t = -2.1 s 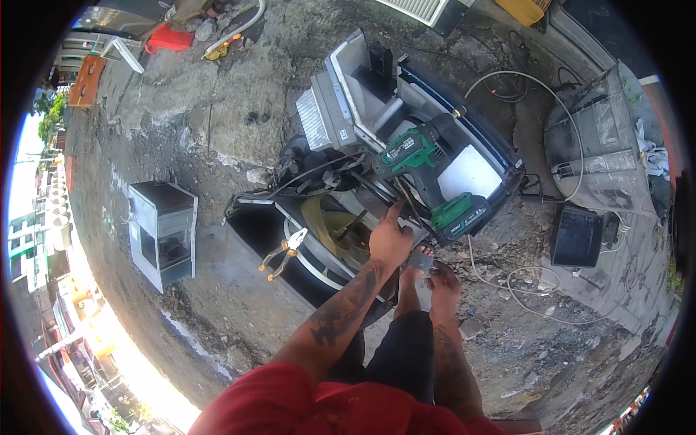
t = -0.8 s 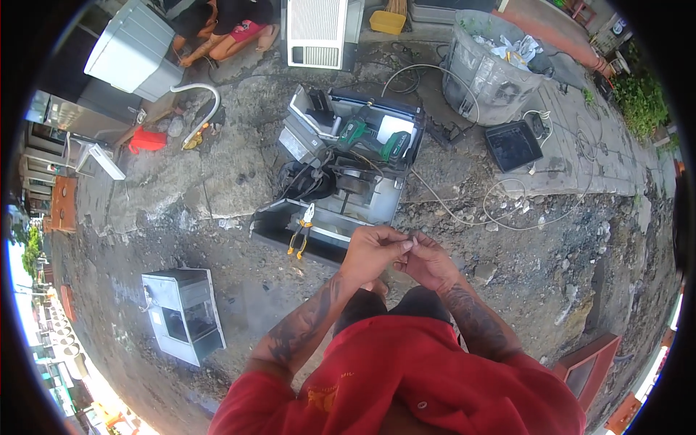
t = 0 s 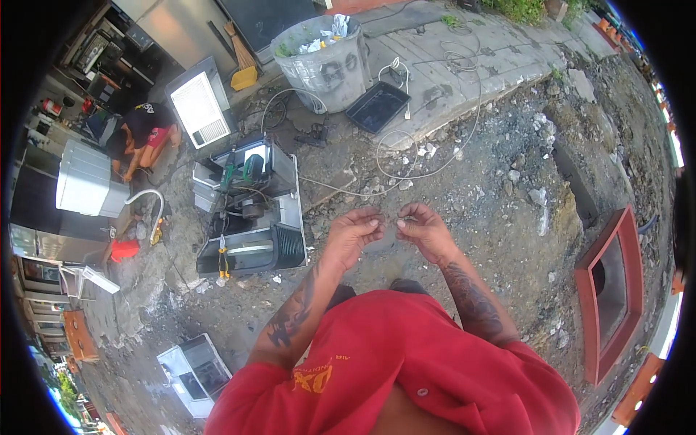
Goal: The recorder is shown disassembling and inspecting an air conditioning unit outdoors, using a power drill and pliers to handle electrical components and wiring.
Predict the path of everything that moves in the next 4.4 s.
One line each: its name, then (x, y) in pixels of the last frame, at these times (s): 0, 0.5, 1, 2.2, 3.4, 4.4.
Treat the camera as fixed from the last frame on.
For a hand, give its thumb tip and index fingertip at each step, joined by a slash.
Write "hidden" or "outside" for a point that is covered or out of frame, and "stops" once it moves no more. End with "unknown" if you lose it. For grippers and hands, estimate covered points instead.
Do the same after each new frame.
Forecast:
thin metal rod: (396, 221) hidden hidden hidden (534, 166) hidden
left hand: (374, 220)/(377, 217) (316, 311)/(307, 309) (299, 311)/(299, 319) (287, 319)/(289, 323) (370, 199)/(364, 211) (463, 14)/(457, 16)
right hand: (401, 225)/(404, 220) (519, 317)/(514, 323) (472, 250)/(470, 257) (442, 205)/(447, 204) (533, 162)/(533, 171) (558, 80)/(557, 88)

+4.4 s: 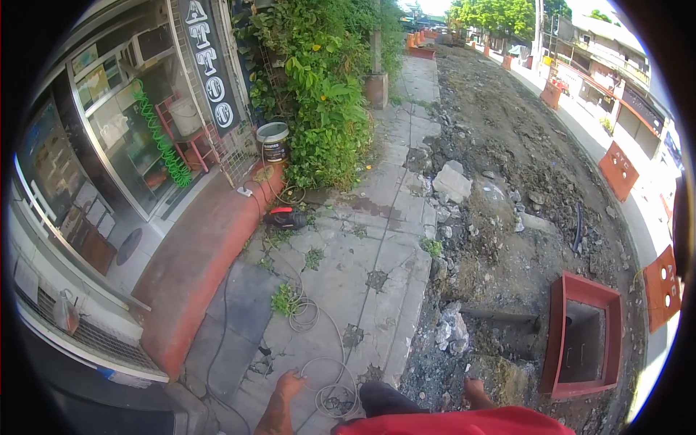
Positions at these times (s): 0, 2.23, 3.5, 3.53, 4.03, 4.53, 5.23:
left hand: (304, 376)/(298, 375) (282, 139)/(285, 140) (275, 147)/(271, 149) (277, 143)/(275, 145) (284, 139)/(283, 141) (304, 133)/(304, 135) (297, 142)/(296, 145)
right hand: (465, 376)/(465, 384) (302, 137)/(302, 141) (296, 135)/(299, 135) (297, 136)/(298, 136) (304, 138)/(304, 137) stops

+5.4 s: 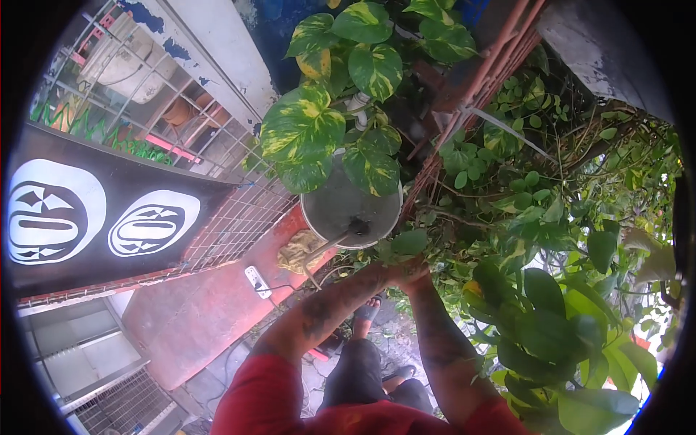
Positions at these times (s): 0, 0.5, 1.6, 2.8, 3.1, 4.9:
left hand: (413, 262)/(407, 257) (318, 144)/(306, 142) (404, 342)/(398, 337) outside outside outside
right hand: (403, 249)/(397, 249) (403, 282)/(399, 281) outside outside outside outside

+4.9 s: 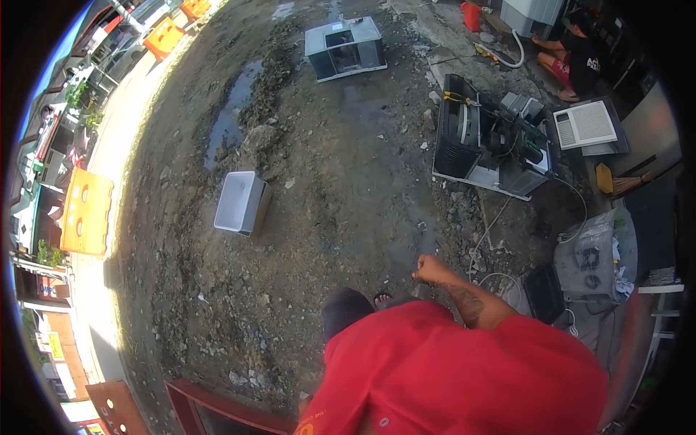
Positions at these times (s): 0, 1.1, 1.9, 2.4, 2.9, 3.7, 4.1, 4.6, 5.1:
left hand: (307, 381)/(304, 376) (270, 145)/(273, 154) (330, 87)/(328, 89) (356, 89)/(362, 94) (372, 76)/(369, 79) (386, 85)/(382, 87) (409, 107)/(407, 110) (393, 142)/(403, 134) (400, 156)/(398, 154)
right hand: (418, 274)/(424, 271) (388, 229)/(392, 236) (384, 144)/(389, 158) (384, 139)/(378, 149) (504, 61)/(515, 64) (483, 95)/(487, 102) (388, 150)/(390, 161) (372, 199)/(359, 208) (385, 231)/(374, 247)

